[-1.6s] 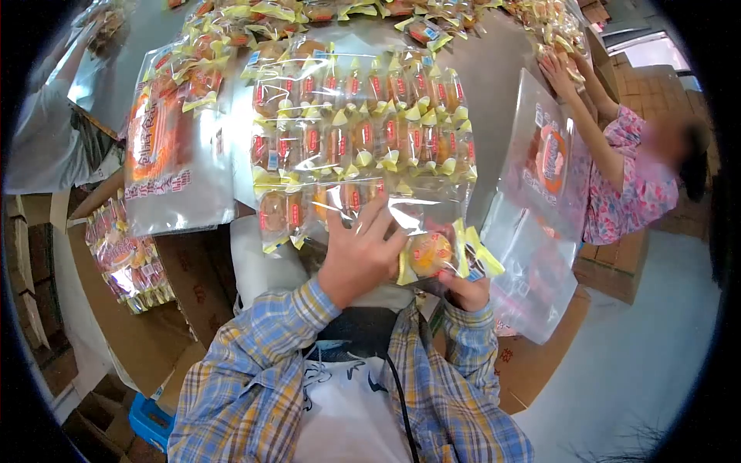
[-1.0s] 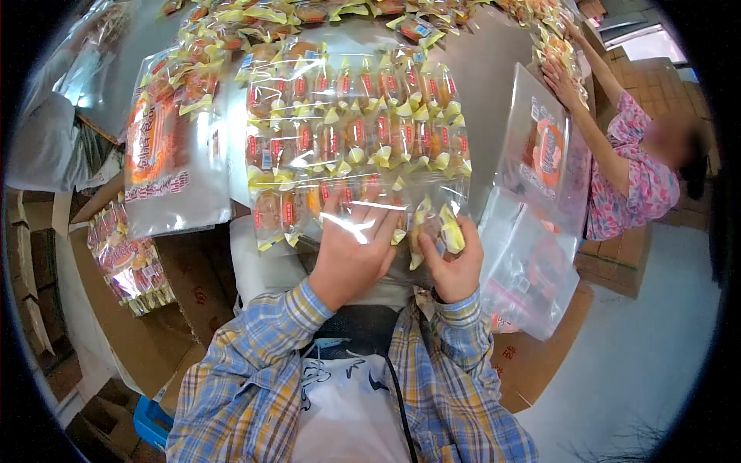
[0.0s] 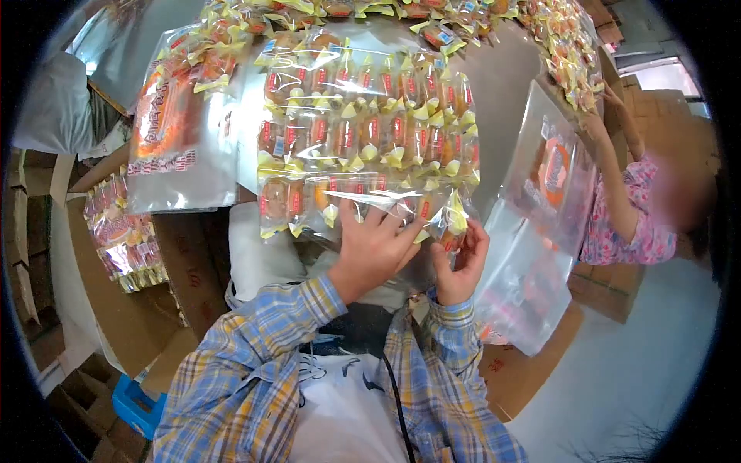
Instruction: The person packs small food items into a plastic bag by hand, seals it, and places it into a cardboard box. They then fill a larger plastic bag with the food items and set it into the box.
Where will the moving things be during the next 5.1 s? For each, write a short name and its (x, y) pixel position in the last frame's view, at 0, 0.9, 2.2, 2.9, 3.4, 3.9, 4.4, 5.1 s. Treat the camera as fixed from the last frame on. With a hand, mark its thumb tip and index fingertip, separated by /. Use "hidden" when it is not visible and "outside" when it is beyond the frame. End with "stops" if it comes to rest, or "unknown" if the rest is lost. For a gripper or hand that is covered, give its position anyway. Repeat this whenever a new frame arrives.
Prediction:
handful of yellow-ended wrapped cakes: (442, 220) (446, 246) (439, 200) (445, 201) stops
left hand: (413, 247)/(417, 223) (412, 242)/(414, 229) (409, 232)/(422, 208) (420, 236)/(430, 214) (343, 255)/(354, 233) (341, 244)/(353, 224) (276, 233)/(258, 196) (291, 231)/(261, 196)
right hand: (434, 244)/(466, 214) (440, 278)/(459, 264) (427, 229)/(440, 202) (433, 231)/(458, 206) (428, 249)/(455, 224) (416, 239)/(444, 213) (417, 234)/(442, 210) (420, 230)/(442, 210)

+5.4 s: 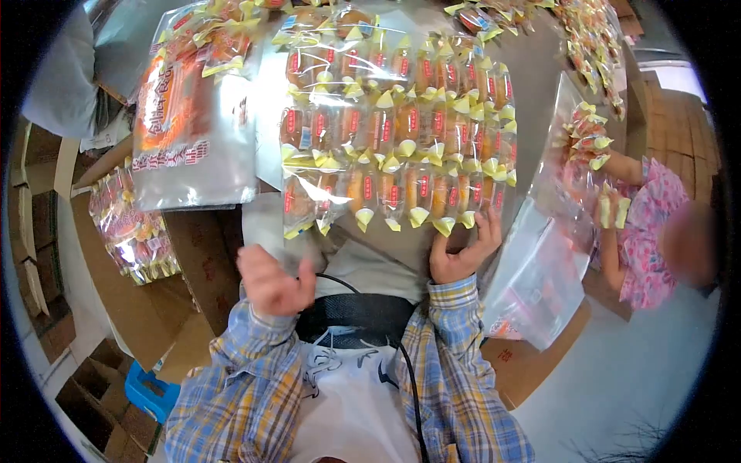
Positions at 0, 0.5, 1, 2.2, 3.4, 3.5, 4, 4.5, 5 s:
yellow-ended wrapped cakes with blue label: (472, 19) (472, 19) (472, 19) (472, 19) (466, 31) (469, 31) (560, 64) (517, 237) (502, 243)
left hand: (316, 259)/(293, 260) (419, 262)/(439, 237) (424, 234)/(445, 203) (404, 230)/(421, 206) (413, 236)/(423, 205) (419, 237)/(427, 206) (431, 257)/(445, 233) (471, 228)/(491, 206) (476, 231)/(491, 206)
right hand: (452, 228)/(478, 211) (450, 227)/(477, 213) (457, 230)/(493, 216) (463, 45)/(490, 50) (452, 28)/(482, 20) (455, 33)/(479, 23) (574, 59)/(561, 51) (539, 254)/(543, 243) (504, 261)/(504, 241)

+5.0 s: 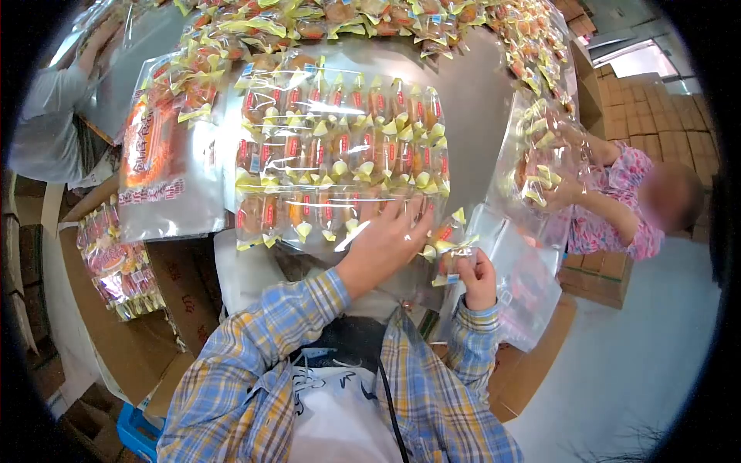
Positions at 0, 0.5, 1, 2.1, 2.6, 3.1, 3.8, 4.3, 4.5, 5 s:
yellow-ended wrapped cakes with blue label: (452, 247) (453, 239) (454, 279) (418, 250) (419, 245) (408, 240) (405, 236) (401, 224) (402, 219) (402, 210)
left hand: (420, 238)/(429, 211) (421, 241)/(433, 210) (402, 235)/(414, 207) (393, 240)/(406, 216) (392, 246)/(400, 221) (385, 238)/(396, 214) (384, 231)/(396, 197) (380, 230)/(385, 201) (378, 225)/(384, 197) (376, 224)/(385, 194)
right hand: (456, 263)/(456, 246) (476, 244)/(459, 221) (444, 342)/(459, 292) (401, 260)/(425, 236) (397, 244)/(424, 236) (397, 247)/(411, 227) (401, 251)/(407, 216) (413, 239)/(407, 211) (411, 234)/(408, 206) (406, 220)/(409, 202)

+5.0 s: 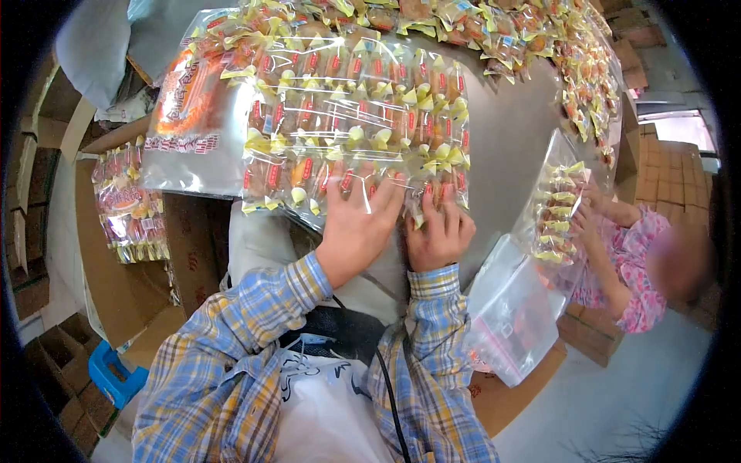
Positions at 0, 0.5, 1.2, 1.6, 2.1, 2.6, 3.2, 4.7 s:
yellow-ended wrapped cakes with blue label: (417, 199) (416, 189) (405, 181) (405, 171) hidden hidden hidden hidden
left hand: (387, 209)/(401, 177) (389, 213)/(403, 179) (361, 208)/(375, 174) (369, 192)/(381, 161) (385, 187)/(401, 158) (387, 191)/(398, 160) (348, 196)/(361, 158) (395, 202)/(408, 168)
right hand: (420, 214)/(427, 193) (410, 206)/(419, 176) (405, 204)/(408, 177) (408, 202)/(419, 168) (422, 190)/(427, 163) (413, 191)/(431, 157) (401, 190)/(407, 158) (429, 199)/(455, 166)

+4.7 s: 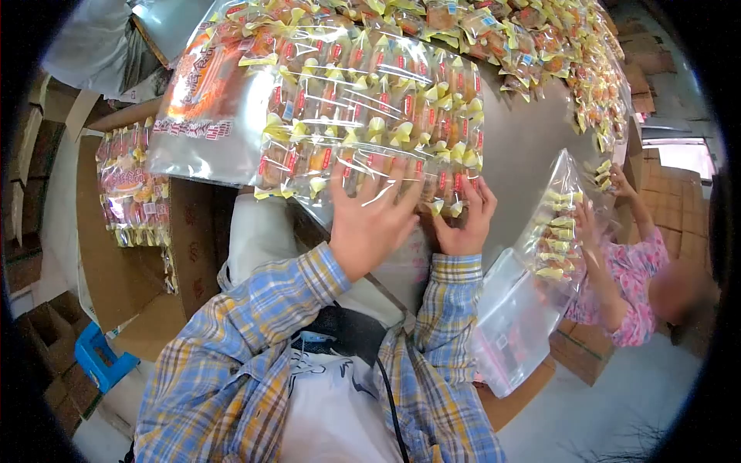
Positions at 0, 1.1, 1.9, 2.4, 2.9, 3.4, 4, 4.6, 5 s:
large clear plastic bag of wrapped cakes: (370, 118) (386, 125) (387, 125) (384, 125) (381, 124) (386, 125) (378, 126) stops
left hand: (403, 209)/(420, 178) (397, 203)/(407, 168) (411, 210)/(408, 167) (413, 209)/(418, 169) (410, 214)/(418, 176) (422, 215)/(427, 178) (426, 215)/(424, 176) (408, 215)/(413, 167) (377, 206)/(402, 175)
right hand: (434, 208)/(463, 178) (454, 220)/(469, 188) (454, 218)/(470, 196) (464, 228)/(461, 217) (459, 228)/(463, 211) (456, 218)/(465, 206) (445, 221)/(456, 214) (448, 219)/(457, 195) (438, 217)/(460, 196)

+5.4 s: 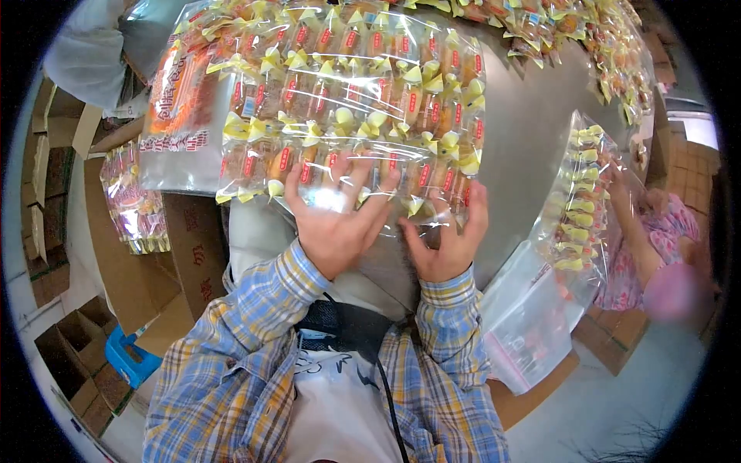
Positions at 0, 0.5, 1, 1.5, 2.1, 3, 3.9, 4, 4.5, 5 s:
large clear plastic bag of wrapped cakes: (354, 112) (349, 111) (347, 108) (344, 112) (335, 112) (339, 110) (349, 105) (351, 105) (346, 107) (342, 106)
left hand: (380, 209)/(392, 178) (375, 203)/(387, 177) (349, 201)/(358, 171) (315, 207)/(318, 172) (311, 198)/(320, 162) (331, 190)/(350, 160) (349, 198)/(357, 164) (352, 195)/(359, 160) (345, 195)/(343, 164) (335, 190)/(339, 162)
right hand: (413, 222)/(434, 192) (419, 221)/(434, 191) (419, 223)/(433, 191) (423, 218)/(432, 190) (425, 216)/(437, 189) (373, 216)/(378, 189) (418, 200)/(424, 177) (416, 198)/(425, 175) (361, 201)/(366, 168) (363, 193)/(372, 169)

